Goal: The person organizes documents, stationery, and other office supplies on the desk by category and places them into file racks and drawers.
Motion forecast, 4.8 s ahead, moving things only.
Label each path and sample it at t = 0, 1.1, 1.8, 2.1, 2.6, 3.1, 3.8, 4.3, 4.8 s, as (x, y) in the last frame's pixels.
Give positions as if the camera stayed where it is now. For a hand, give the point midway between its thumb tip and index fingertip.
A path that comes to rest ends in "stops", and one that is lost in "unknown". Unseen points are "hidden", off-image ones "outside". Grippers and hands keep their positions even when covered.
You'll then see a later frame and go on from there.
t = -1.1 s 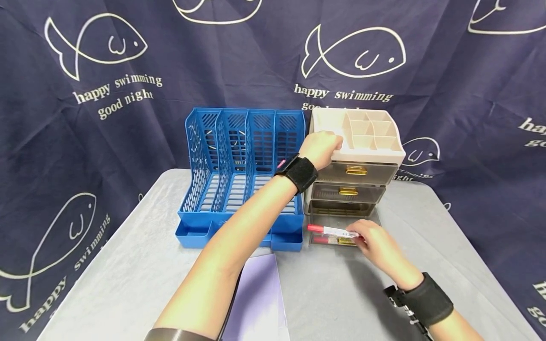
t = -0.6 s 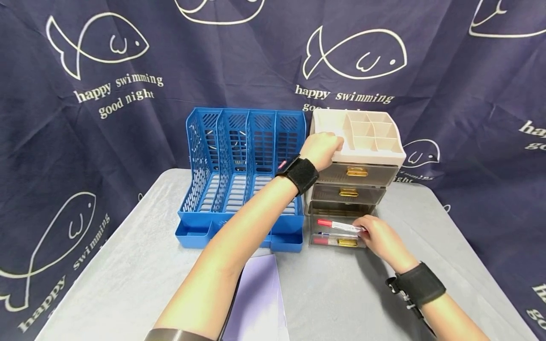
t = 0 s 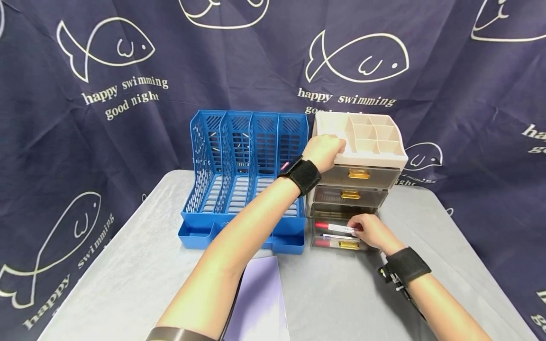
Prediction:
translucent drawer with gold handle: (346, 236) (346, 236) (346, 236) (347, 236) (347, 235) (347, 232) (344, 222) (345, 217) (344, 215)
right hand: (352, 233) (351, 233) (345, 244) (343, 252) (346, 251) (348, 246) (344, 230) (342, 223) (342, 221)

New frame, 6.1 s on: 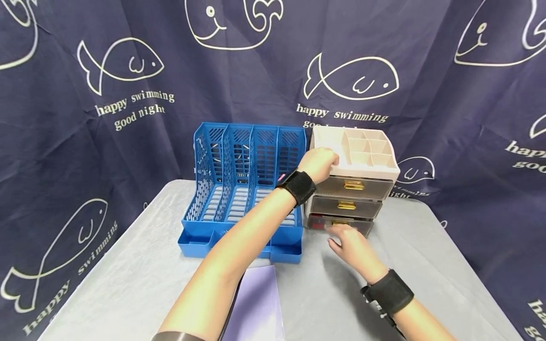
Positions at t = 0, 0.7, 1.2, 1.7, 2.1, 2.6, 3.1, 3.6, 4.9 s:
purple notebook with green spine: (255, 307) (255, 307) (255, 307) (255, 307) (255, 307) (255, 307) (243, 305) (243, 303) (264, 277)
left hand: (331, 166) (300, 163) (242, 184) (222, 235) (213, 275) (219, 297) (218, 301) (216, 294) (222, 265)
right hand: (326, 237) (308, 253) (299, 264) (287, 279) (279, 292) (277, 296) (274, 294) (267, 292) (300, 268)

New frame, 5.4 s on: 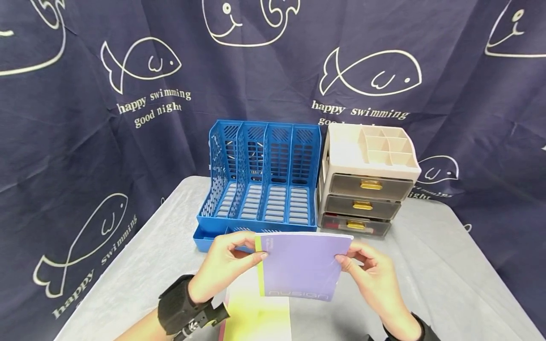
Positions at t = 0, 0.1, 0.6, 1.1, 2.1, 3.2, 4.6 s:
purple notebook with green spine: (301, 266) (304, 264) (310, 263) (303, 237) (295, 172) stops
left hand: (264, 253) (267, 251) (275, 250) (264, 232) (275, 163) (286, 163) (284, 170)
right hand: (337, 259) (339, 258) (344, 255) (344, 247) (333, 266) (330, 271) (330, 275)

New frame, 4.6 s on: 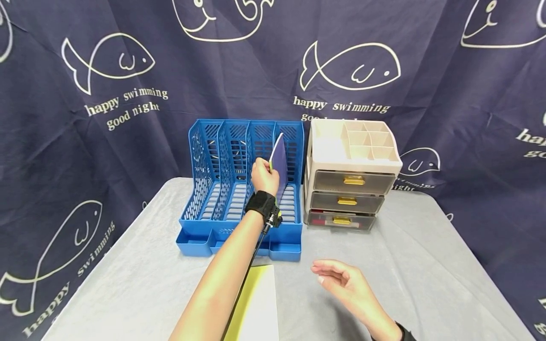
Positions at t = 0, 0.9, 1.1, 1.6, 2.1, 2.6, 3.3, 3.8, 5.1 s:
yellow notebook with pink spine: (255, 306) (255, 306) (255, 306) (255, 306) (255, 306) (255, 306) (255, 306) (255, 306) (233, 314)
left hand: (267, 168) (270, 174) (271, 174) (272, 173) (260, 173) (236, 190) (219, 251) (213, 280) (210, 281)
right hand: (314, 274) (313, 275) (313, 276) (312, 276) (308, 279) (301, 281) (291, 293) (283, 291) (271, 290)

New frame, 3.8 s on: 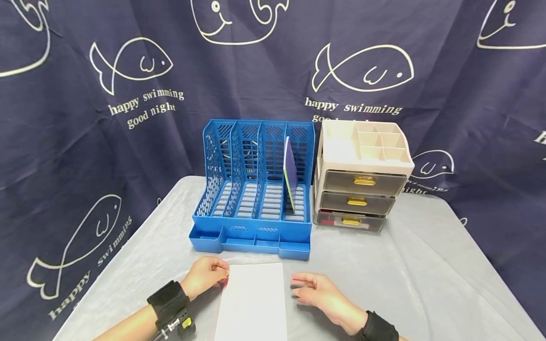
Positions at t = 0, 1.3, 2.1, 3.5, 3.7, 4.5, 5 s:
yellow notebook with pink spine: (253, 303) (250, 297) (253, 286) (318, 236) (325, 239) (343, 242) (319, 201)
left hand: (224, 275) (221, 276) (224, 260) (279, 234) (286, 232) (293, 230) (267, 199)
right hand: (291, 288) (280, 287) (283, 278) (352, 243) (357, 241) (362, 236) (356, 240)

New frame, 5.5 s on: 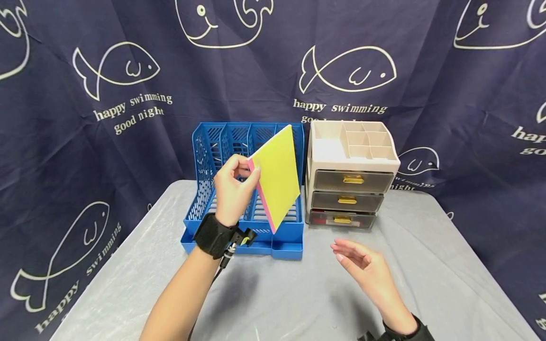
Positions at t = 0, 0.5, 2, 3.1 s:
yellow notebook with pink spine: (276, 177) (278, 161) (281, 172) (282, 177)
left hand: (253, 168) (262, 154) (271, 170) (270, 174)
right hand: (334, 250) (329, 262) (327, 268) (329, 268)

